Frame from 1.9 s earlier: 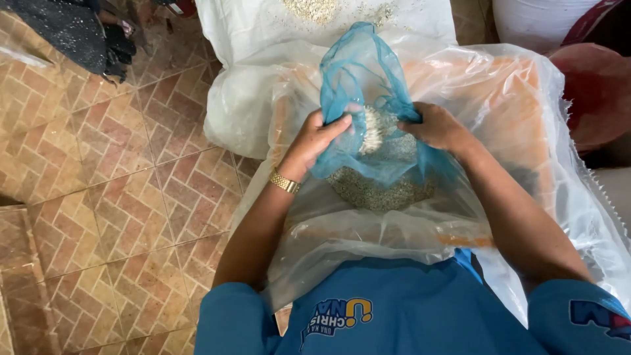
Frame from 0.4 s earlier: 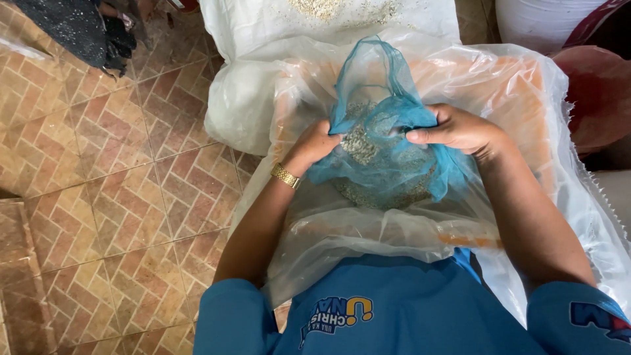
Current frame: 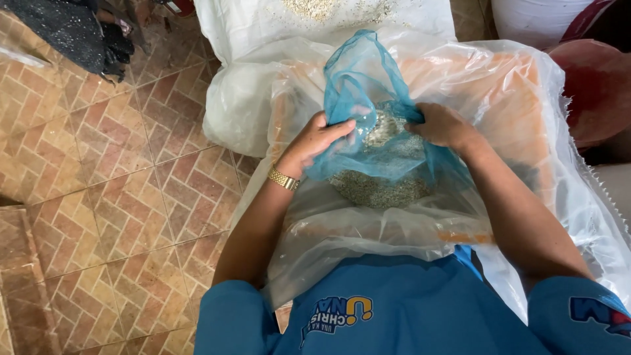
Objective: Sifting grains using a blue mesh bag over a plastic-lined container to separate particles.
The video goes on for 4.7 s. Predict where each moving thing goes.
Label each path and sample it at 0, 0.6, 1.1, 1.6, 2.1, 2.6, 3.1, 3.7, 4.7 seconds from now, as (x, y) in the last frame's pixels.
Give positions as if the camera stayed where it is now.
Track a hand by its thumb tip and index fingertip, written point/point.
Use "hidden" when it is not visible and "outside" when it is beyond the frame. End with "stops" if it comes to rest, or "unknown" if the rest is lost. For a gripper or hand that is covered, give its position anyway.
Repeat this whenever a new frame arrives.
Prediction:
left hand: (361, 121)/(354, 135) (344, 125)/(341, 123) (341, 120)/(337, 114) (346, 118)/(345, 119) (345, 111)/(342, 110) (346, 127)/(346, 123) (353, 109)/(351, 126) (349, 125)/(344, 115) (364, 116)/(359, 119)
right hand: (404, 128)/(412, 114) (396, 123)/(397, 118) (408, 122)/(412, 107) (403, 128)/(404, 122) (395, 132)/(391, 123) (411, 126)/(407, 122) (401, 129)/(408, 124) (400, 126)/(402, 126) (396, 132)/(403, 132)

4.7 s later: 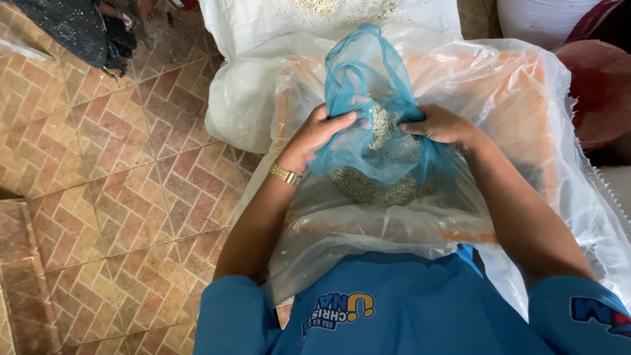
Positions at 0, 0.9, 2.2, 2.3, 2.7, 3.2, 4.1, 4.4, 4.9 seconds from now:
left hand: (369, 112)/(364, 115) (363, 122)/(372, 110) (363, 119)/(364, 110) (365, 120)/(366, 116) (350, 123)/(345, 106) (341, 128)/(336, 114) (361, 112)/(373, 101) (351, 123)/(348, 106) (344, 130)/(338, 113)
right hand: (399, 129)/(406, 130) (401, 122)/(406, 121) (412, 119)/(418, 108) (416, 119)/(421, 110) (412, 121)/(413, 115) (411, 117)/(412, 116) (406, 124)/(413, 118) (407, 116)/(413, 115) (423, 124)/(412, 114)

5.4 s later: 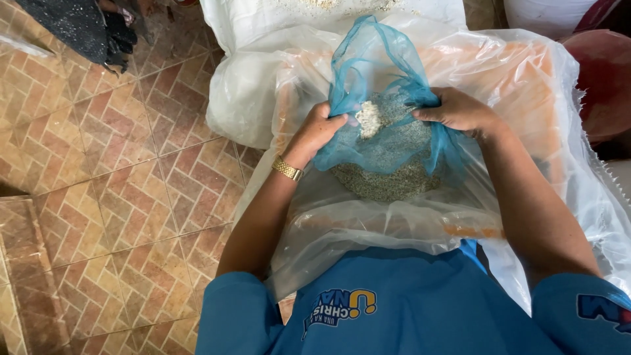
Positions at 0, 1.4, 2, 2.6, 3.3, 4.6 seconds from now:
blue mesh bag with grains: (381, 106) (391, 108) (382, 101) (381, 104) (396, 108) (383, 109)
left hand: (355, 115)/(353, 106) (343, 126)/(337, 116) (360, 109)/(360, 100) (350, 113)/(353, 108) (340, 123)/(335, 111) (357, 126)/(359, 114)
right hand: (412, 117)/(418, 114) (424, 114)/(419, 102) (415, 111)/(420, 107) (416, 109)/(417, 107) (437, 117)/(431, 107) (413, 115)/(414, 113)

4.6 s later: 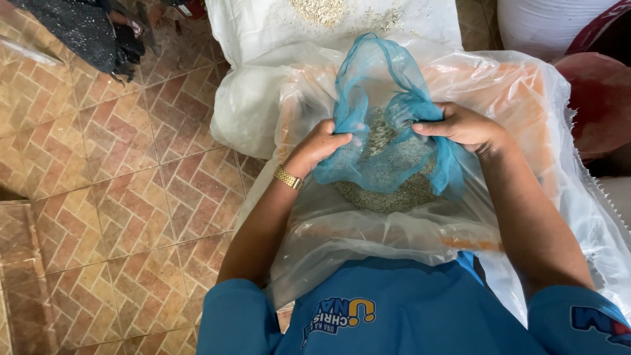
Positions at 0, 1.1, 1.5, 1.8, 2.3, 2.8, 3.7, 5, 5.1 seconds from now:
left hand: (358, 138)/(360, 127) (366, 131)/(375, 123) (370, 132)/(372, 128) (351, 139)/(344, 141) (367, 131)/(367, 130) (370, 132)/(375, 125) (362, 130)/(365, 122) (367, 130)/(368, 130) (367, 129)/(370, 125)

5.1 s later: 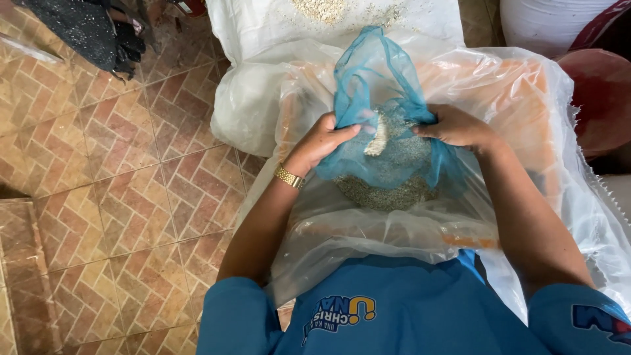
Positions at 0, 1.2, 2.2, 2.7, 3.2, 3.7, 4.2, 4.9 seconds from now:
blue mesh bag with grains: (381, 116) (384, 118) (389, 118) (391, 125) (375, 127) (399, 121) (381, 127) (378, 125)
left hand: (367, 126)/(370, 122) (352, 129)/(347, 118) (350, 132)/(345, 116) (363, 145)/(360, 130) (354, 125)/(363, 112) (352, 142)/(342, 130) (366, 138)/(362, 133) (364, 132)/(359, 131)
right hand: (410, 129)/(412, 126) (416, 130)/(415, 127) (418, 135)/(417, 130) (421, 123)/(421, 109) (412, 146)/(410, 142) (435, 124)/(423, 100) (409, 136)/(404, 125) (395, 141)/(385, 121)

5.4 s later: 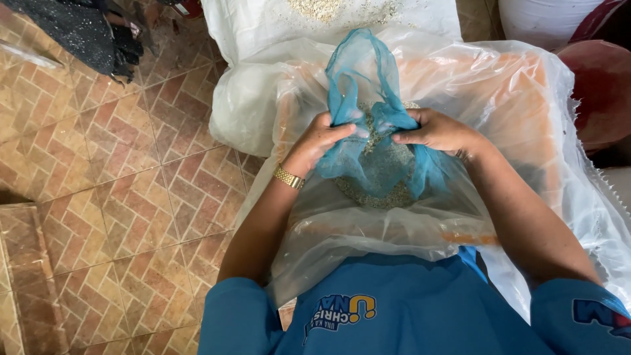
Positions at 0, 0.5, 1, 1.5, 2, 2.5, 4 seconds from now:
blue mesh bag with grains: (373, 120) (384, 116) (389, 114) (383, 112) (391, 117) (379, 112) (376, 122)
left hand: (365, 126)/(362, 123) (348, 129)/(342, 122) (347, 124)/(357, 115) (349, 116)/(351, 112) (348, 127)/(342, 111) (352, 119)/(351, 104) (356, 128)/(361, 125)
right hand: (391, 139)/(382, 128) (409, 121)/(406, 109) (426, 121)/(409, 106) (433, 115)/(432, 100) (426, 123)/(420, 114) (417, 121)/(418, 116) (413, 133)/(414, 127)

